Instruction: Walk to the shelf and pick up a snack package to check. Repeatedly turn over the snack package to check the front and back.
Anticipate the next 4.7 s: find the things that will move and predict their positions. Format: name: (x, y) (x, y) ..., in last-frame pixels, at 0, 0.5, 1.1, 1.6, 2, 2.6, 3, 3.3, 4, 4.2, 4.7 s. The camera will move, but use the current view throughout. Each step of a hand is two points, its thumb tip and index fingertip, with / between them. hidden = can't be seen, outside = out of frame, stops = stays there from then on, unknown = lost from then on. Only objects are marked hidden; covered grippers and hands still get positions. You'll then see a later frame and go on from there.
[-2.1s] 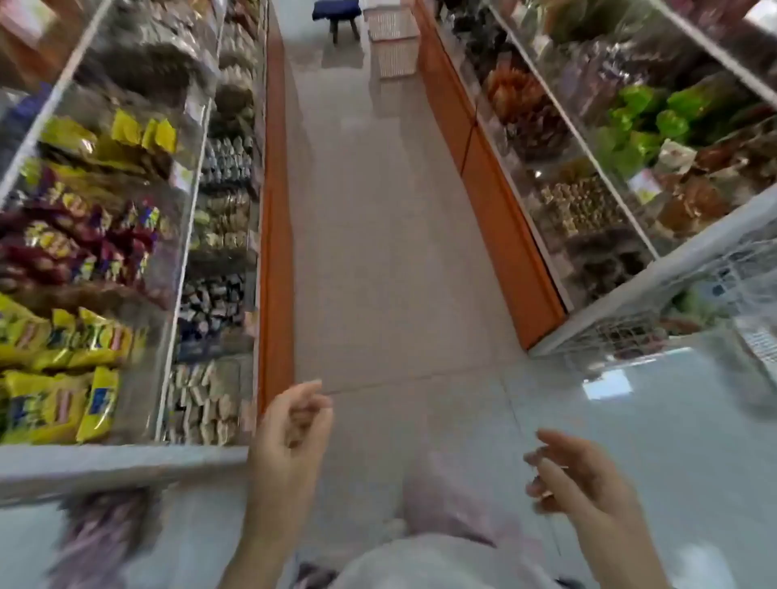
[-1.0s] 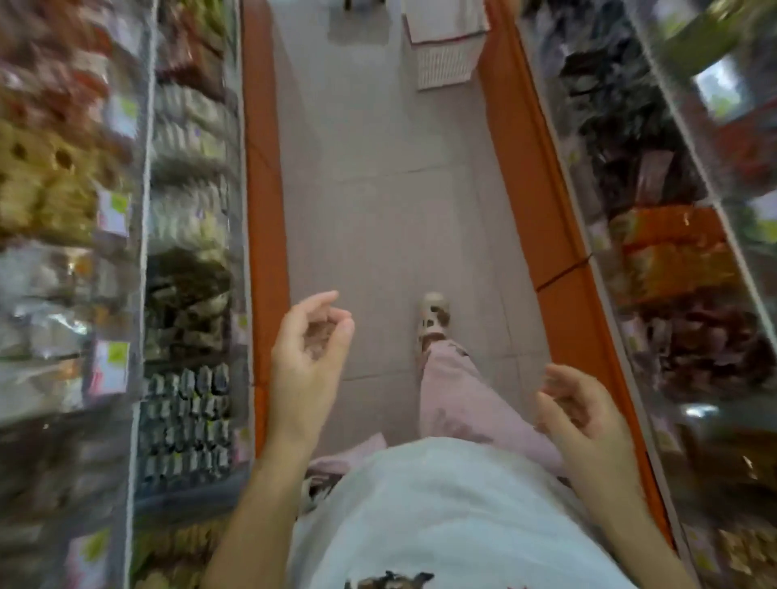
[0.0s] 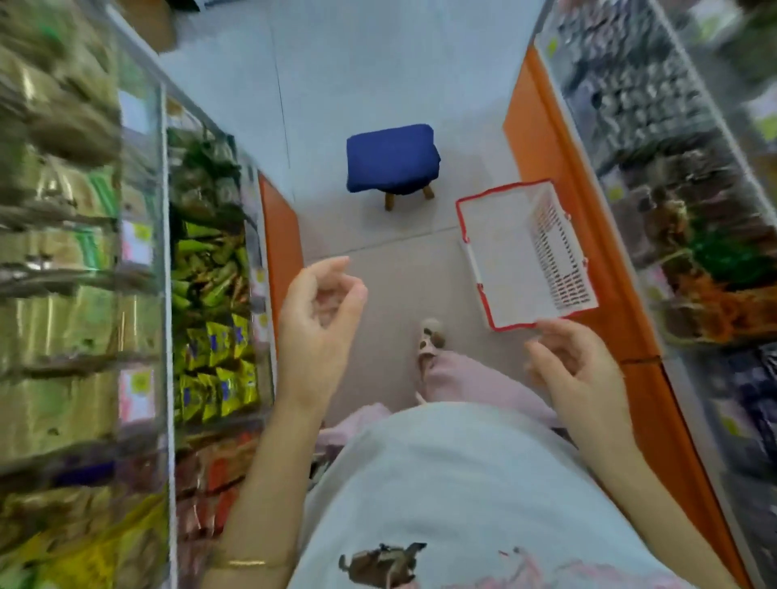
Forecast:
white and yellow cartoon snack bar: hidden hidden hidden hidden hidden (564, 9) outside (554, 17) (548, 26) (544, 28) (548, 18)
left hand: (356, 286)/(348, 260) outside outside outside (558, 9)/outside (554, 9)/outside (547, 8)/outside (536, 16)/(552, 19) (552, 1)/(545, 14) (546, 9)/(532, 16) (544, 6)/(537, 1)
right hand: (532, 345)/(533, 322) outside outside outside (570, 13)/(576, 8) (566, 3)/(567, 6) outside (577, 10)/(572, 14) (545, 34)/(550, 40) (552, 37)/(550, 40) (559, 35)/(552, 37)

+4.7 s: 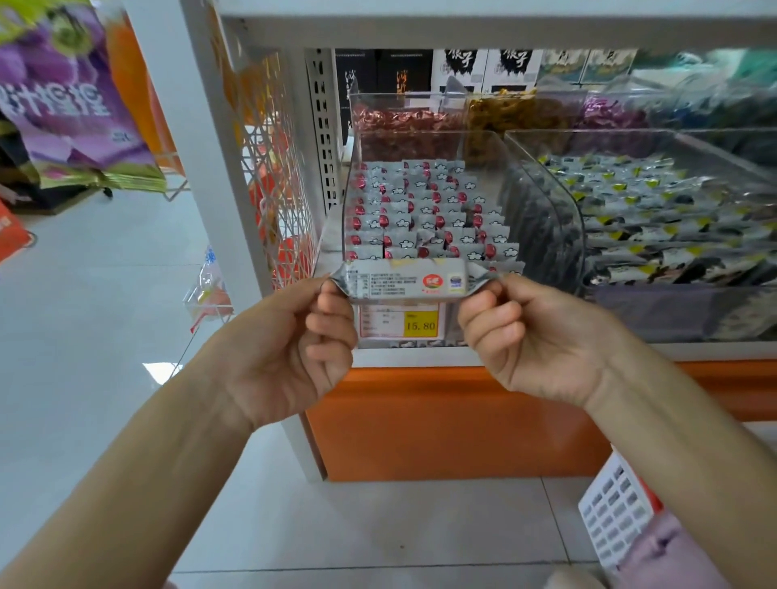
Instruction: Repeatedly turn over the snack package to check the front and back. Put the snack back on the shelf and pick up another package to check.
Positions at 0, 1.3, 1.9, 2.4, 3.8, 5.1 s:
white and yellow cartoon snack bar: (408, 279) (411, 309) (416, 314) (418, 291) hidden hidden
white and yellow cartoon snack bar: hidden hidden hidden hidden (362, 245) (415, 258)
left hand: (344, 280)/(326, 289) (397, 324)/(406, 278) (368, 275)/(369, 316) (392, 301)/(396, 288) (377, 305)/(347, 205) (350, 260)/(361, 261)
right hand: (472, 276)/(498, 288) (449, 284)/(441, 278) (450, 285)/(437, 308) (476, 261)/(443, 266) (345, 235)/(351, 236) (490, 270)/(480, 255)

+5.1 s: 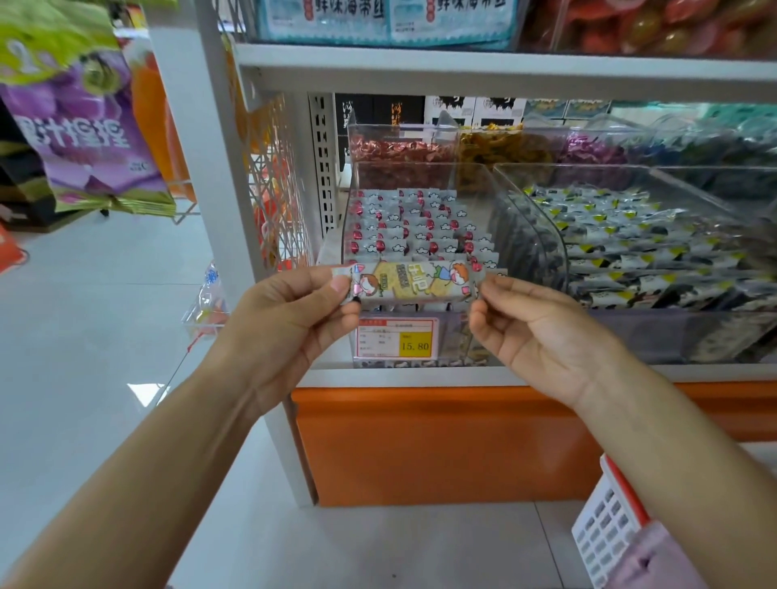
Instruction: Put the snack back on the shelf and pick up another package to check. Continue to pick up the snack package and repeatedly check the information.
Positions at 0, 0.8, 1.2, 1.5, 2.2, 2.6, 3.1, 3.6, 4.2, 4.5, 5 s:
white and yellow cartoon snack bar: (410, 282) (417, 287) (416, 295) (418, 308) (403, 338) (417, 345) (422, 330) (406, 271) (366, 276) hidden hidden
white and yellow cartoon snack bar: hidden hidden hidden hidden hidden hidden hidden hidden hidden (364, 242) (377, 226)
left hand: (349, 283)/(360, 284) (346, 289)/(371, 268) (372, 288)/(376, 270) (380, 298)/(390, 275) (374, 304)/(363, 331) (376, 310)/(377, 335) (388, 313)/(391, 321) (358, 249)/(368, 247) (388, 318)/(344, 221) (389, 319)/(349, 220) (381, 293)/(334, 212)
right hand: (480, 293)/(470, 279) (481, 292)/(474, 283) (459, 281)/(446, 267) (453, 290)/(447, 284) (433, 303)/(433, 318) (457, 315)/(442, 330) (460, 303)/(445, 312) (436, 255)/(435, 236) (348, 258)/(361, 269) (370, 232)/(350, 234) (393, 189)/(394, 191)

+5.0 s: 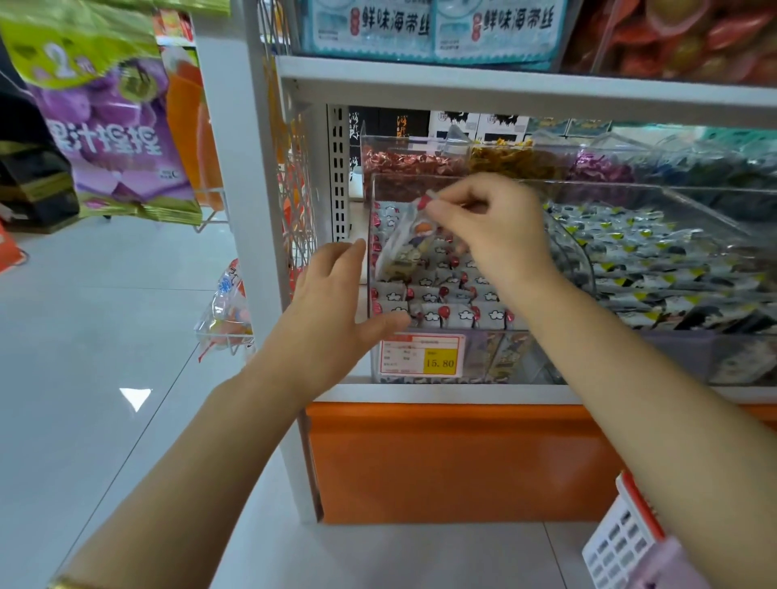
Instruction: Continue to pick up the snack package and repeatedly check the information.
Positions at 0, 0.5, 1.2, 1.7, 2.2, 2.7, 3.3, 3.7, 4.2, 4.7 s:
white and yellow cartoon snack bar: (407, 240) (461, 290) (456, 290) (459, 300) (452, 297) (457, 313) (470, 341) (451, 349) (455, 352) (440, 306)
left hand: (410, 309)/(361, 224) (399, 275)/(414, 291) (391, 297)/(404, 274) (411, 306)/(425, 300) (407, 307)/(421, 279) (429, 326)/(438, 275) (445, 331)/(453, 308) (425, 311)/(422, 339) (426, 313)/(418, 345) (377, 270)/(383, 300)
right hand: (424, 203)/(426, 206) (517, 276)/(517, 277) (521, 313)/(512, 294) (513, 307)/(516, 288) (511, 302)/(506, 290) (487, 311)/(482, 274) (485, 304)/(476, 320) (469, 315)/(458, 335) (494, 321)/(467, 339) (487, 308)/(469, 274)

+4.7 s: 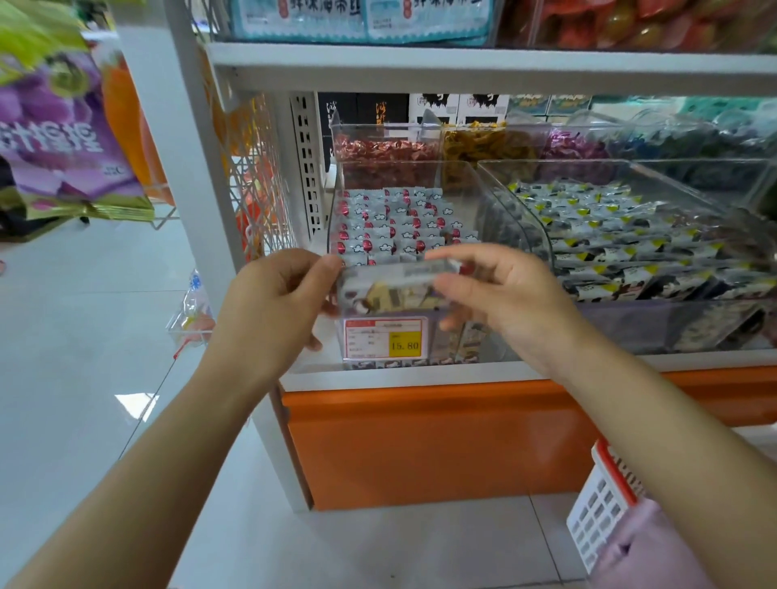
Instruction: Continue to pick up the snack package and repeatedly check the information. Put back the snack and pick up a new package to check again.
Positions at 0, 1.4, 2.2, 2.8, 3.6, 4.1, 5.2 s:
white and yellow cartoon snack bar: (395, 289) (353, 259) hidden hidden hidden hidden hidden
white and yellow cartoon snack bar: hidden hidden (354, 216) (424, 271) (431, 273) (415, 265) (422, 262)
left hand: (330, 256)/(340, 287) (373, 288)/(340, 235) (344, 269)/(325, 224) (361, 266)/(378, 275) (373, 287)/(382, 298) (348, 260)/(358, 277) (356, 278)/(365, 256)
right hand: (437, 288)/(422, 255) (334, 250)/(345, 249) (358, 178)/(356, 180) (475, 258)/(474, 258) (486, 278)/(486, 262) (474, 285)/(473, 263) (481, 281)/(482, 256)

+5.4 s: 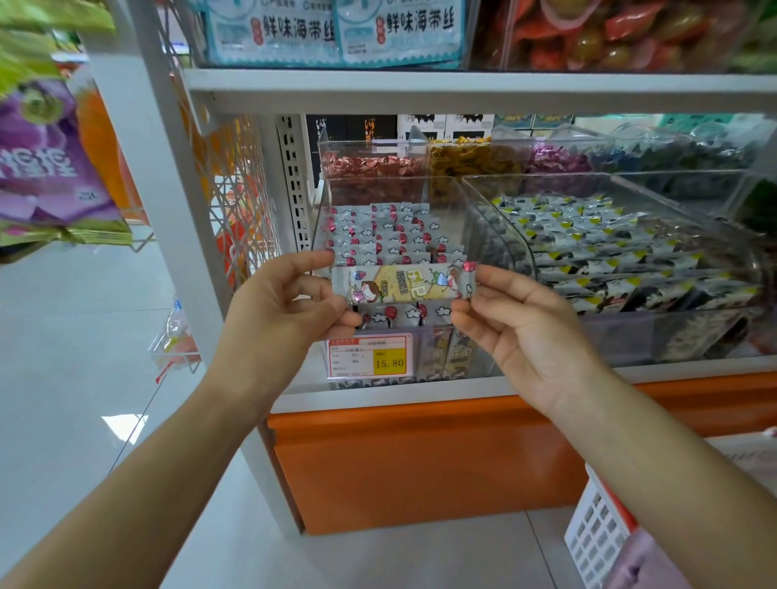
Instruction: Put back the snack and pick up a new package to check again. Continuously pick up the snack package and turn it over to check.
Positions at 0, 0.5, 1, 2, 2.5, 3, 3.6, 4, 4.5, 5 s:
white and yellow cartoon snack bar: (404, 284) (404, 289) (408, 309) (412, 309) (399, 229) (344, 226) hidden hidden hidden hidden
white and yellow cartoon snack bar: hidden hidden hidden hidden hidden hidden (340, 231) (340, 223) (424, 265) (415, 281)
left hand: (342, 299)/(342, 256) (359, 290)/(370, 260) (388, 328)/(394, 279) (392, 327)/(397, 274) (365, 293)/(321, 213) (369, 313)/(318, 227) (362, 310)/(317, 224) (346, 293)/(307, 219) (361, 267)/(374, 281) (342, 271)/(356, 303)
right hand: (468, 296)/(463, 269) (453, 305)/(450, 277) (445, 290)/(433, 280) (448, 284)/(429, 297) (420, 220)/(425, 210) (322, 211)/(339, 171) (340, 215)/(344, 228) (337, 184)/(335, 188) (481, 247)/(475, 253) (478, 296)/(464, 267)

